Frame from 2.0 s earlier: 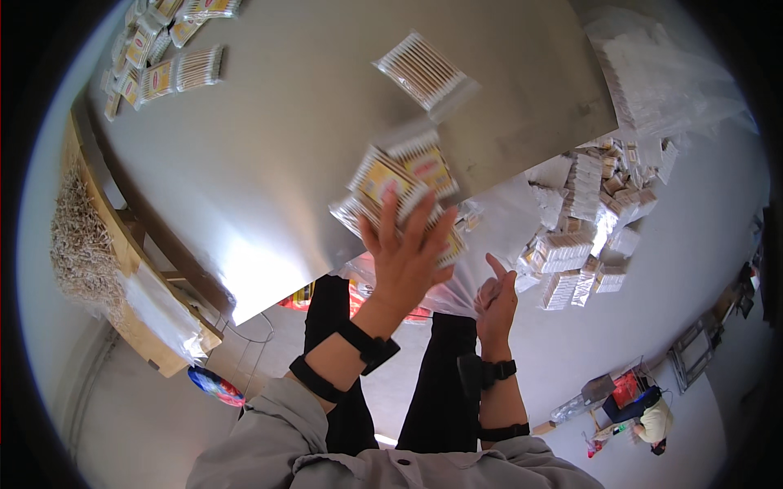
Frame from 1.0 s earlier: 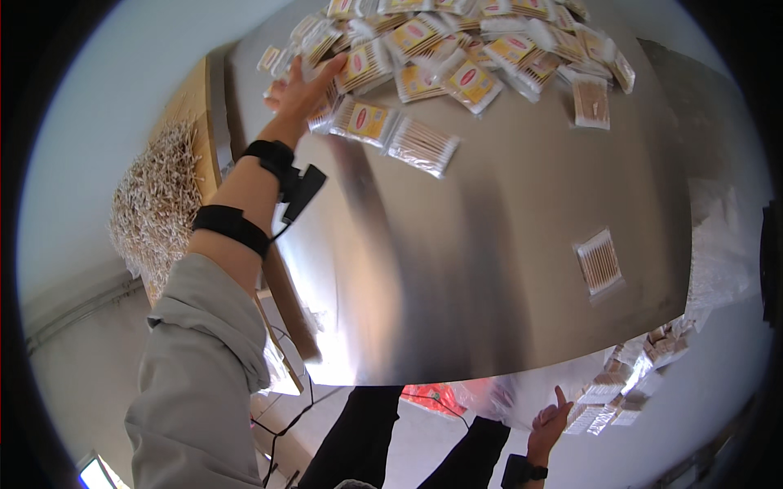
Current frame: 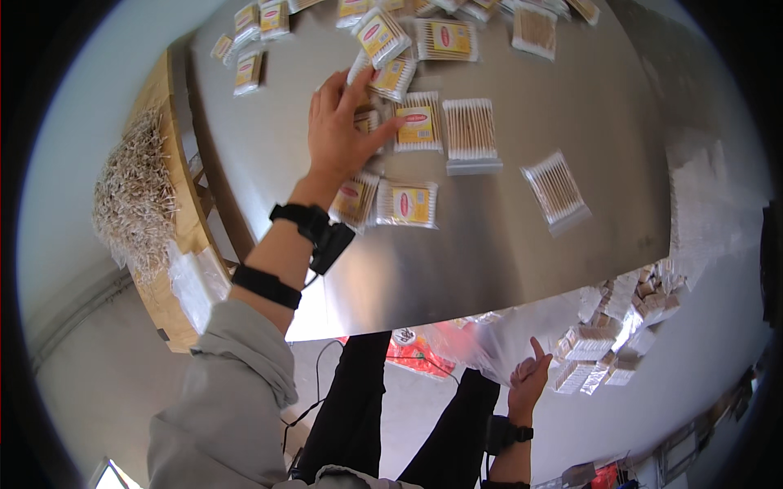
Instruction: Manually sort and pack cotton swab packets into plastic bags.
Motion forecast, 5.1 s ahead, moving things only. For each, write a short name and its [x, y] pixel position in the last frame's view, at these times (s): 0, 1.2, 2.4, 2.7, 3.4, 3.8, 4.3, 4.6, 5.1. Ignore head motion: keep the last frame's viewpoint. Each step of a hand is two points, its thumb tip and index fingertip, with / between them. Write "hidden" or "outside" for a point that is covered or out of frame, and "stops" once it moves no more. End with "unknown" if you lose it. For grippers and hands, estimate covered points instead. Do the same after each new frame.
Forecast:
large clear plastic bag: [489, 342] [509, 315] [481, 341] [498, 350] [492, 328] [516, 316] [507, 311] [508, 298] [501, 323]
yellow cotton swab packet: [417, 122] [526, 164] hidden hidden hidden hidden hidden hidden hidden
bunch of yellow cotton swab packets: [248, 37] [248, 37] [248, 37] [259, 29] [436, 197] [490, 257] hidden hidden hidden
yellow cotton swab packet: hidden hidden hidden hidden [456, 160] [527, 233] [534, 262] [534, 262] hidden
yellow cotton swab packet: hidden hidden hidden hidden [511, 168] [557, 174] [557, 174] [557, 174] [564, 174]
left hand: [399, 122]/[372, 71] [516, 304]/[532, 268] [259, 35]/[203, 38] [276, 15]/[245, 9] [469, 244]/[454, 192] [520, 288]/[513, 252] [488, 347]/[497, 332] [528, 268]/[539, 218] [561, 216]/[586, 172]
right hand: [554, 355]/[531, 341] [553, 347]/[528, 332] [552, 350]/[530, 339] [554, 355]/[534, 343] [547, 345]/[524, 332] [549, 346]/[523, 333] [553, 344]/[528, 331] [553, 337]/[527, 325] [551, 355]/[525, 342]

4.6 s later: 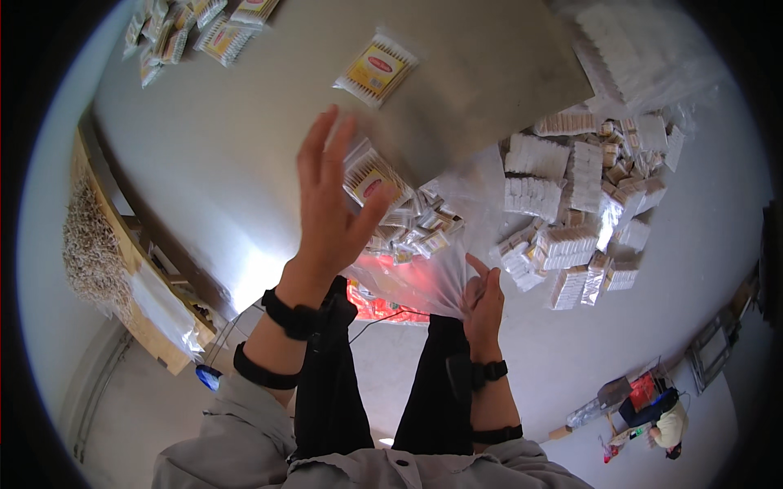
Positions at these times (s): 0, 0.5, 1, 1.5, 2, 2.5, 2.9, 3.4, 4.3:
large clear plastic bag: [431, 238] [433, 268] [432, 286] [425, 271] [422, 278] [421, 262] [438, 263] [430, 246] [435, 264]
yellow cotton swab packet: [377, 67] [395, 75] hidden hidden hidden hidden hidden hidden hidden
clear cotton swab packet: outside outside outside outside [312, 131] [328, 174] [394, 238] hidden hidden
bunch of yellow cotton swab packets: hidden [250, 2] [250, 2] outside [260, 105] [271, 129] [359, 188] hidden hidden
yellow cotton swab packet: outside outside outside outside [345, 23] [357, 26] stops
yellow cotton swab packet: hidden hidden hidden hidden [292, 50] [318, 66] stops
bunch of yellow cotton swab packets: hidden hidden hidden hidden [215, 85] [236, 91] [258, 108] [258, 108] [352, 202]
yellow cotton swab packet: hidden hidden hidden hidden [197, 125] [199, 140] [199, 140] [199, 140] [290, 217]
left hand: [388, 194]/[357, 136] [421, 126]/[419, 66] [394, 251]/[392, 202] outside [352, 108]/[321, 40] [341, 176]/[275, 100] [412, 234]/[372, 160] [410, 307]/[426, 277] [390, 196]/[346, 160]
right hand: [497, 270]/[465, 263] [502, 290]/[470, 283] [499, 293]/[470, 289] [489, 288]/[458, 284] [495, 286]/[463, 281] [502, 285]/[469, 278] [505, 285]/[474, 276] [501, 278]/[472, 271] [505, 286]/[477, 277]

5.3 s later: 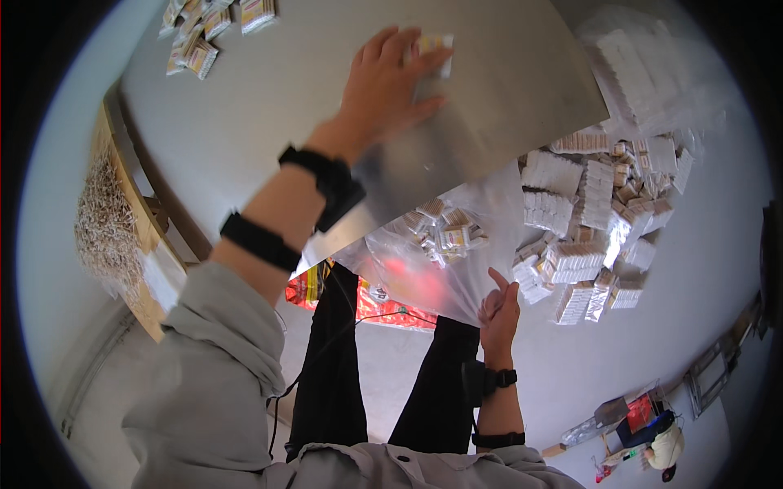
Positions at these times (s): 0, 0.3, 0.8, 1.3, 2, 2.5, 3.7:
large clear plastic bag: [443, 244] [461, 244] [454, 257] [417, 275] [418, 266] [422, 258] [394, 290]
left hand: [436, 106]/[444, 48] [454, 288]/[468, 263] [407, 236]/[393, 199] [358, 374]/[346, 362] [308, 338]/[284, 310] [364, 346]/[361, 318] [354, 282]/[344, 272]
right hand: [517, 284]/[490, 272] [519, 286]/[489, 276] [523, 301]/[496, 292] [478, 264]/[489, 237] [537, 219]/[536, 217] [600, 242]/[612, 237] [449, 185]/[443, 158]

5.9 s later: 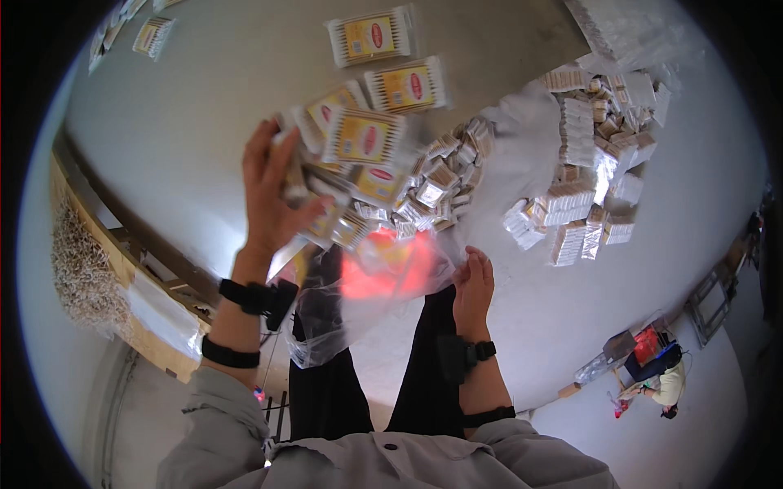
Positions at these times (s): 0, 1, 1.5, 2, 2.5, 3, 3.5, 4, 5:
large clear plastic bag: [398, 244] [392, 285] [373, 297] [371, 234] [359, 286] [359, 296] [371, 290] [401, 247] [378, 287]
bunch of yellow cotton swab packets: hidden [153, 9] [194, 20] hidden hidden hidden hidden hidden hidden
bunch of yellow cotton swab packets: hidden hidden hidden hidden hidden hidden [207, 23] [345, 147] hidden
left hand: [333, 198]/[294, 130] [387, 225]/[384, 156] [251, 8]/outside [420, 281]/[430, 241] unknown
right hand: [473, 258]/[469, 251] [488, 284]/[483, 283] [484, 284]/[480, 283] [464, 247]/[458, 247] [473, 282]/[465, 280] [477, 280]/[470, 278] [473, 277]/[467, 275] [476, 262]/[468, 256] [485, 283]/[477, 277]

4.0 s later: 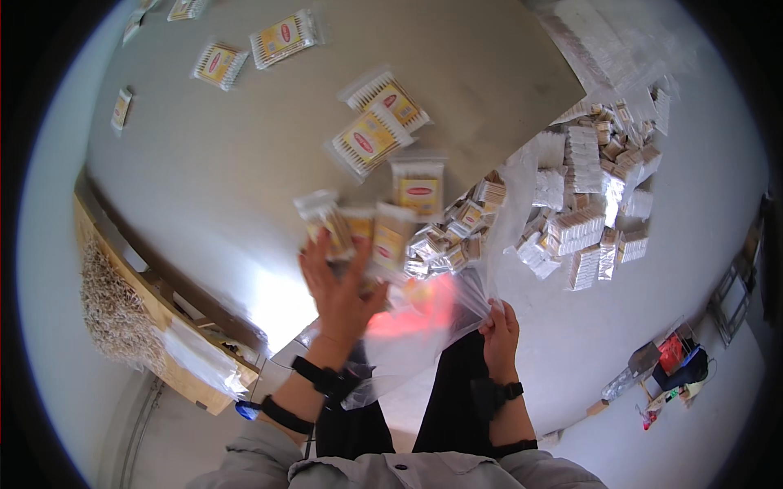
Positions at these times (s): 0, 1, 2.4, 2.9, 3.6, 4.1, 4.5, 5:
large clear plastic bag: [428, 300] [409, 335] [426, 332] [407, 342] [425, 326] [408, 288] [398, 327] [398, 327]
bunch of yellow cotton swab packets: outside outside outside outside [376, 224] hidden hidden hidden
left hand: [382, 283]/[369, 243] [324, 232]/[307, 183] [423, 315]/[447, 272] outside [408, 278]/[412, 230] [376, 255]/[382, 211] [216, 101]/[182, 94] [224, 121]/[195, 112]
right hand: [496, 307]/[489, 302] [505, 325]/[498, 319] [507, 317]/[502, 317] [490, 334]/[485, 330] [499, 309]/[491, 307] [493, 271]/[489, 271] [515, 295]/[551, 277] outside

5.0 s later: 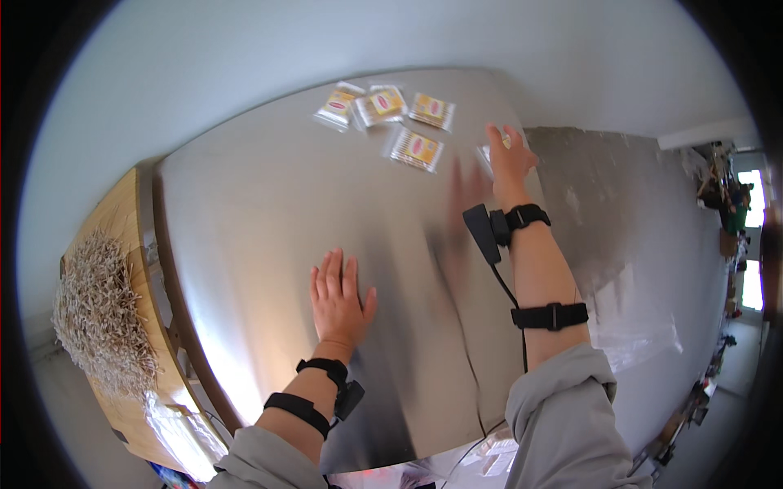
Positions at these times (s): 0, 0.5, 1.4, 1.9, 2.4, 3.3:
yellow cotton swab packet: [495, 155] [460, 107] [455, 326] [455, 290] [408, 228] hidden
bunch of yellow cotton swab packets: [391, 119] [375, 115] [390, 303] [387, 294] [360, 325] hidden
left hand: [368, 289]/[350, 257] [390, 303]/[372, 271] [393, 317]/[354, 273] [393, 298]/[377, 246] [376, 355]/[312, 308] [382, 386]/[373, 362]
right hand: [491, 127]/[506, 129] [382, 114]/[407, 96] [373, 178]/[378, 156] [391, 254]/[395, 216] [420, 256]/[438, 229] [431, 321]/[432, 307]

